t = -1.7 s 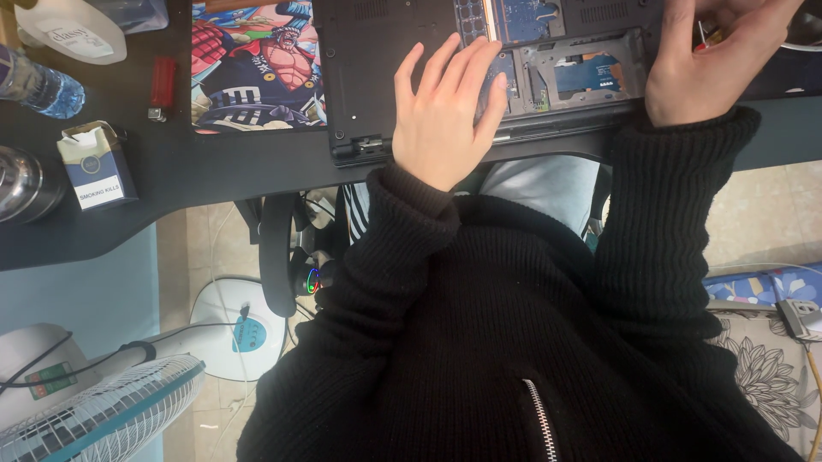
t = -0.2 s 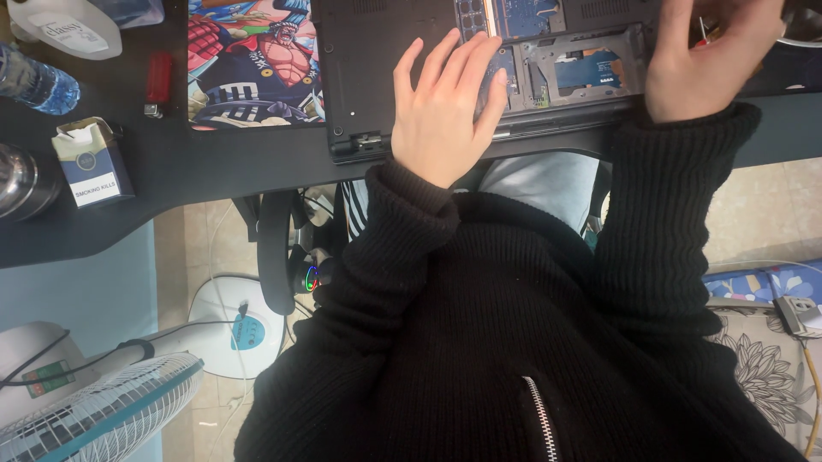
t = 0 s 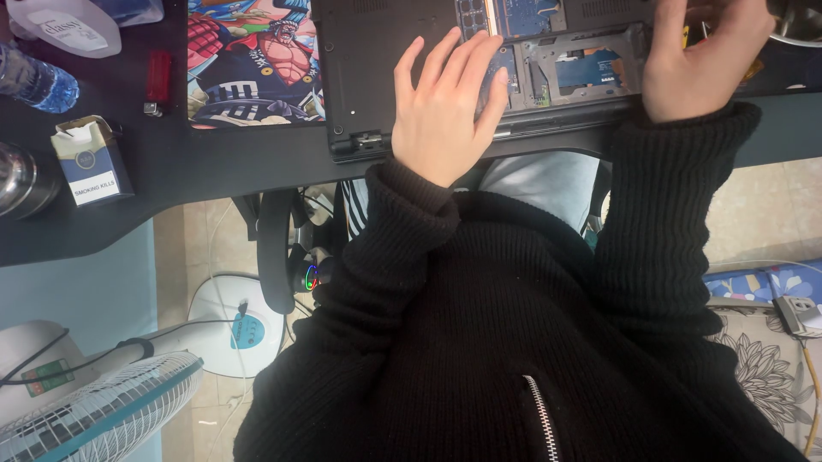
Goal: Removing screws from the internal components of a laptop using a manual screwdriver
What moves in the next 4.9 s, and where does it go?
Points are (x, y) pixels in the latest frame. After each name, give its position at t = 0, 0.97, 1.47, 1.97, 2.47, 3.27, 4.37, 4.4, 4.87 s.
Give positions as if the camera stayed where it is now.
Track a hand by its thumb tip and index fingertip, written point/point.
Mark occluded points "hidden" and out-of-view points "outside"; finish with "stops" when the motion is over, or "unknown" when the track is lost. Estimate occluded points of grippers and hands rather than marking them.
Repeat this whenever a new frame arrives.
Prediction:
silver-grey precision screwdriver: hidden (634, 12) (649, 9) (649, 8) (661, 3) (658, 3) (659, 2) (659, 3) (639, 16)
right hand: outside/(692, 7) (604, 10)/(610, 27) outside/(638, 39) outside/(648, 32) outside/(645, 12) outside/(637, 7) outside/(638, 7) outside/(637, 8) (601, 14)/(609, 26)

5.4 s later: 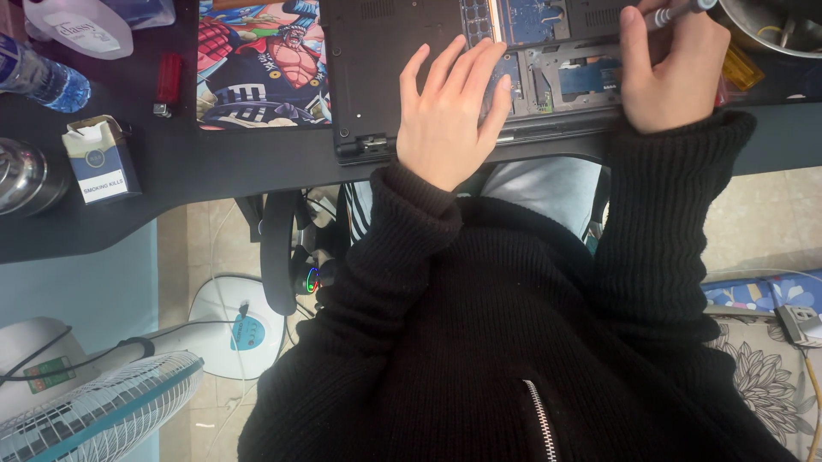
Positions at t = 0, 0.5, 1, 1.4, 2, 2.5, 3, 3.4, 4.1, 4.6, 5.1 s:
silver-grey precision screwdriver: (659, 18) (662, 17) (661, 21) (639, 29) (623, 41) (641, 30) (651, 25) (661, 20) (674, 15) (686, 17) (695, 30)
right hand: (631, 9)/(632, 19) (639, 9)/(642, 16) (627, 11)/(633, 27) (605, 24)/(609, 40) (587, 40)/(590, 56) (608, 24)/(611, 42) (620, 16)/(621, 32) (636, 9)/(637, 20) (651, 7)/(664, 36) (668, 10)/(683, 40) (670, 26)/(671, 40)

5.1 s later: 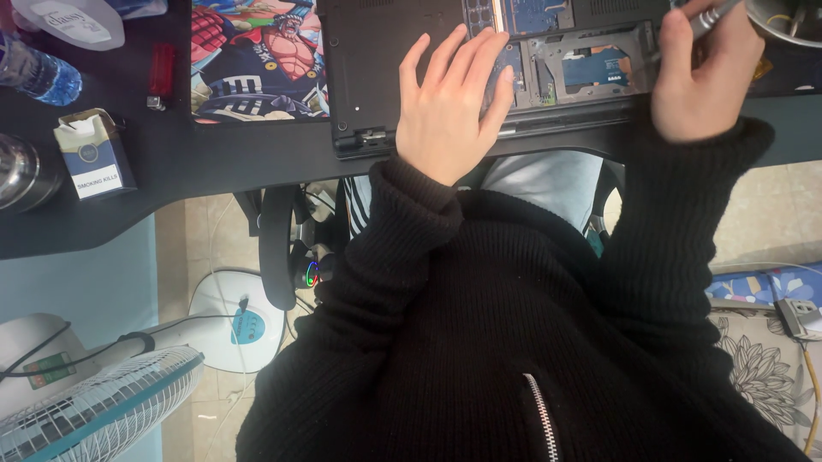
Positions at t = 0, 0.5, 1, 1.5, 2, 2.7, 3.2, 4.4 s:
right hand: (679, 16)/(679, 30) (692, 6)/(683, 19) (692, 4)/(686, 22) (689, 3)/(684, 19) (677, 4)/(676, 20) stops

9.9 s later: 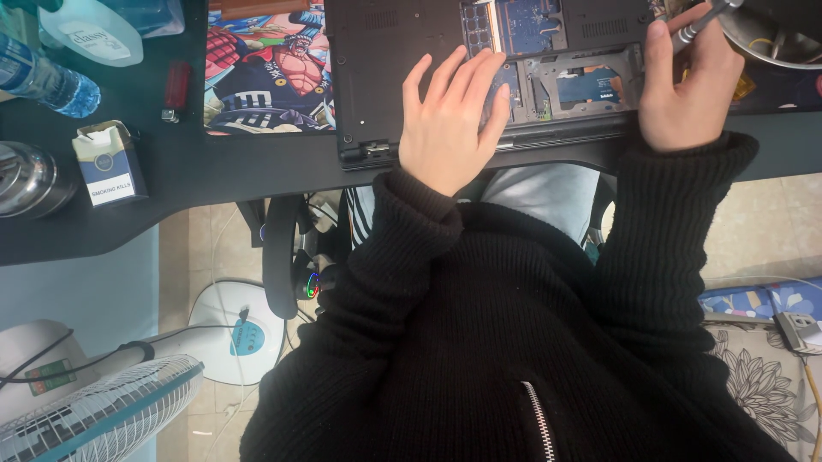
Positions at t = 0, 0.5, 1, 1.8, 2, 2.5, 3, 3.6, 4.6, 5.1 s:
silver-grey precision screwdriver: (686, 35) (688, 33) (687, 34) (689, 33) (686, 32) (683, 31) (686, 33) (700, 34) (661, 55) (656, 55)
right hand: (661, 22)/(661, 44) (663, 21)/(662, 43) (662, 20)/(662, 44) (663, 19)/(661, 42) (658, 19)/(662, 39) (656, 18)/(659, 40) (662, 19)/(662, 41) (678, 17)/(671, 40) (628, 40)/(632, 69) (623, 44)/(629, 73)

